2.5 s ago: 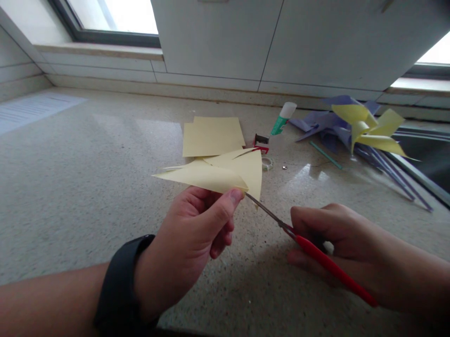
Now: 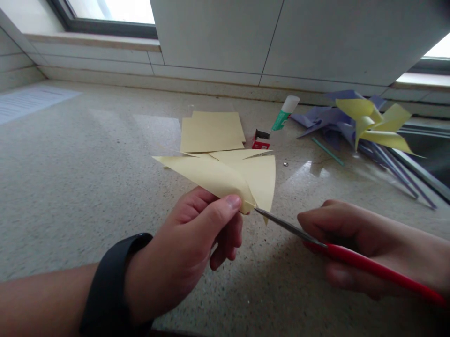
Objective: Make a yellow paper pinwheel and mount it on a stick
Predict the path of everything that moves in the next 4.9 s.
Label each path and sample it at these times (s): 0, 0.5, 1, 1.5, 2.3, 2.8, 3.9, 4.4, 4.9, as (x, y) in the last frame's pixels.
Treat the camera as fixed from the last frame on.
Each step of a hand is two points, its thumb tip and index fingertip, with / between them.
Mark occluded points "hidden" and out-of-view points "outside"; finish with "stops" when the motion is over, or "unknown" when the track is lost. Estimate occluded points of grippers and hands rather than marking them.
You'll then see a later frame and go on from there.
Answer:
yellow paper square with diagonal cuts: (231, 175) (238, 178) (238, 182) (246, 179) (265, 178) (261, 174) (257, 189) (267, 157) (263, 160)
red-handled scissors: (328, 250) (317, 194) (309, 190) (312, 189) (320, 195) (347, 197) (352, 163) (379, 157) (374, 154)
left hand: (247, 197)/(237, 237) (263, 219)/(257, 234) (273, 226)/(268, 218) (270, 214)/(264, 213) (269, 210)/(267, 220) (256, 209)/(259, 216) (213, 193)/(234, 184) (183, 145)/(251, 161) (273, 211)/(286, 208)
right hand: (310, 271)/(342, 266) (297, 217)/(309, 225) (274, 243)/(285, 210) (273, 235)/(287, 210) (272, 242)/(280, 207) (302, 234)/(316, 220) (301, 186)/(315, 188) (315, 166)/(327, 171) (312, 164)/(317, 171)

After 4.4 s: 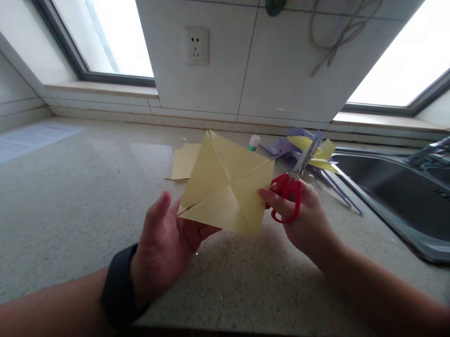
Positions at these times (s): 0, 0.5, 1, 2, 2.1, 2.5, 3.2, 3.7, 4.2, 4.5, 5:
yellow paper square with diagonal cuts: (228, 185) (227, 187) (223, 192) (222, 195) (223, 196) (222, 198) (221, 194) (218, 195) (216, 198) stops
red-handled scissors: (291, 183) (288, 182) (286, 184) (263, 208) (260, 209) (258, 209) (253, 210) (251, 210) stops
left hand: (172, 183)/(218, 188) (229, 221)/(241, 219) (227, 215)/(236, 212) (223, 214)/(226, 221) (226, 215)/(226, 222) (229, 218)/(225, 227) (237, 235)/(236, 220) (236, 226)/(238, 226) (236, 225)/(237, 218) (235, 224)/(234, 214) (239, 227)/(238, 212)
right hand: (259, 189)/(269, 192) (257, 188)/(263, 192) (255, 197)/(272, 200) (239, 238)/(253, 218) (238, 241)/(251, 220) (240, 244)/(251, 221) (235, 252)/(248, 223) (232, 232)/(244, 223) stops

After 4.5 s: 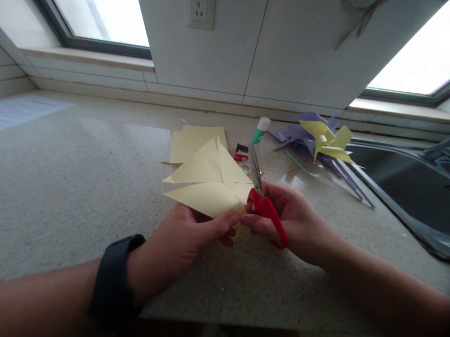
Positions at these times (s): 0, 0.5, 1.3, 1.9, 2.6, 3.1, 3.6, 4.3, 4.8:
yellow paper square with diagonal cuts: (217, 183) (217, 182) (221, 186) (222, 187) (223, 187) (209, 181) stops
red-handled scissors: (261, 198) (259, 197) (263, 200) (264, 201) (263, 204) (274, 226) (277, 232) (273, 233) (272, 233)
left hand: (242, 214)/(240, 203) (247, 218)/(245, 200) (252, 226)/(249, 225) (248, 224)/(245, 230) (245, 223)/(239, 234) (228, 201)/(220, 216) (224, 196)/(218, 211) stops
right hand: (238, 225)/(251, 214) (238, 226)/(250, 213) (241, 223)/(254, 214) (239, 229)/(255, 216) (240, 230)/(253, 218) (260, 257)/(279, 243) (264, 256)/(295, 248) (261, 258)/(291, 250) (261, 255)/(288, 248)

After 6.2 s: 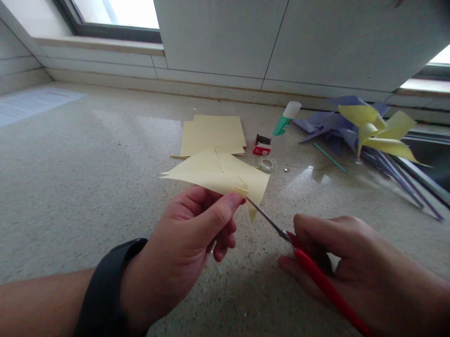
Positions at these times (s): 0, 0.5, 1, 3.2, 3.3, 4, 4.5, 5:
yellow paper square with diagonal cuts: (221, 173) (220, 172) (211, 175) (225, 180) (226, 180) (248, 197) (248, 196) (251, 200)
red-handled scissors: (297, 252) (292, 248) (288, 245) (317, 257) (318, 258) (324, 266) stops
left hand: (246, 194)/(237, 216) (246, 191)/(237, 214) (244, 190)/(239, 211) (253, 214)/(242, 227) (253, 215)/(242, 228) (253, 217)/(249, 227) (252, 216)/(248, 231) (251, 220)/(238, 235)
right hand: (277, 264)/(307, 273) (271, 254)/(304, 270) (269, 251)/(300, 271) (305, 288)/(329, 273) (309, 294)/(332, 279) (314, 303)/(332, 291) (316, 306)/(337, 288) (312, 301)/(334, 287)

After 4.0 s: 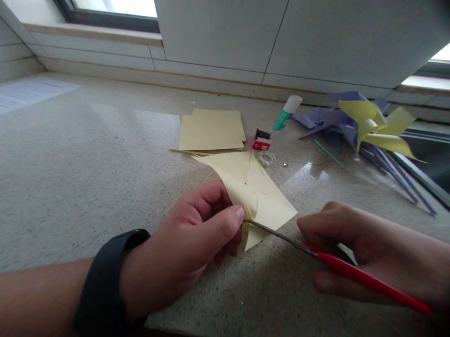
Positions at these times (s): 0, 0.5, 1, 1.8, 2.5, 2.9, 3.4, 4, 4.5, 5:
yellow paper square with diagonal cuts: (247, 188) (248, 188) (250, 192) (252, 193) (253, 189) (252, 187) (251, 188) (257, 183) (270, 241) (249, 221)
red-handled scissors: (321, 256) (321, 256) (319, 258) (322, 262) (337, 250) (314, 218) (308, 219) (321, 177) (316, 181) (339, 184)
left hand: (252, 208)/(248, 218) (252, 207)/(247, 222) (250, 210)/(237, 226) (254, 210)/(238, 229) (251, 204)/(241, 226) (263, 223)/(262, 224) (264, 234)/(264, 221) (249, 215)/(250, 204) (236, 215)/(221, 217) unknown
right hand: (309, 291)/(327, 280) (311, 294)/(332, 277) (307, 289)/(329, 277) (314, 303)/(328, 293) (330, 289)/(339, 267) (298, 251)/(311, 247) (292, 246)/(302, 246) (297, 189)/(319, 200) (294, 195)/(313, 202) (299, 216)/(304, 201)

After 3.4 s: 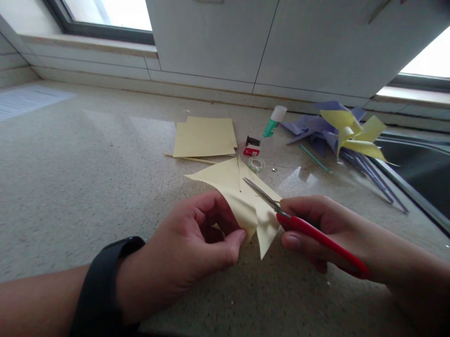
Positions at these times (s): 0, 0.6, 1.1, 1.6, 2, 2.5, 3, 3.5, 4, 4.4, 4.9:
yellow paper square with diagonal cuts: (239, 193) (243, 189) (252, 241) (238, 224) (267, 204) (272, 201) (257, 185) (223, 161) (222, 165) (217, 173) (217, 175)
red-handled scissors: (290, 220) (303, 181) (298, 185) (314, 188) (348, 162) (359, 155) (366, 145) (319, 165) (293, 192) (289, 192) (287, 193)
left hand: (251, 235)/(251, 224) (236, 218)/(237, 208) (221, 218)/(208, 221) unknown
right hand: (275, 245)/(285, 245) (282, 193)/(303, 203) (278, 198)/(297, 204) (280, 218)/(286, 204) (304, 188)/(311, 182) (312, 172)/(316, 174) (328, 150)/(324, 166) (286, 181)/(293, 182) (254, 215)/(265, 203) (253, 223)/(271, 208) (248, 225)/(266, 208)

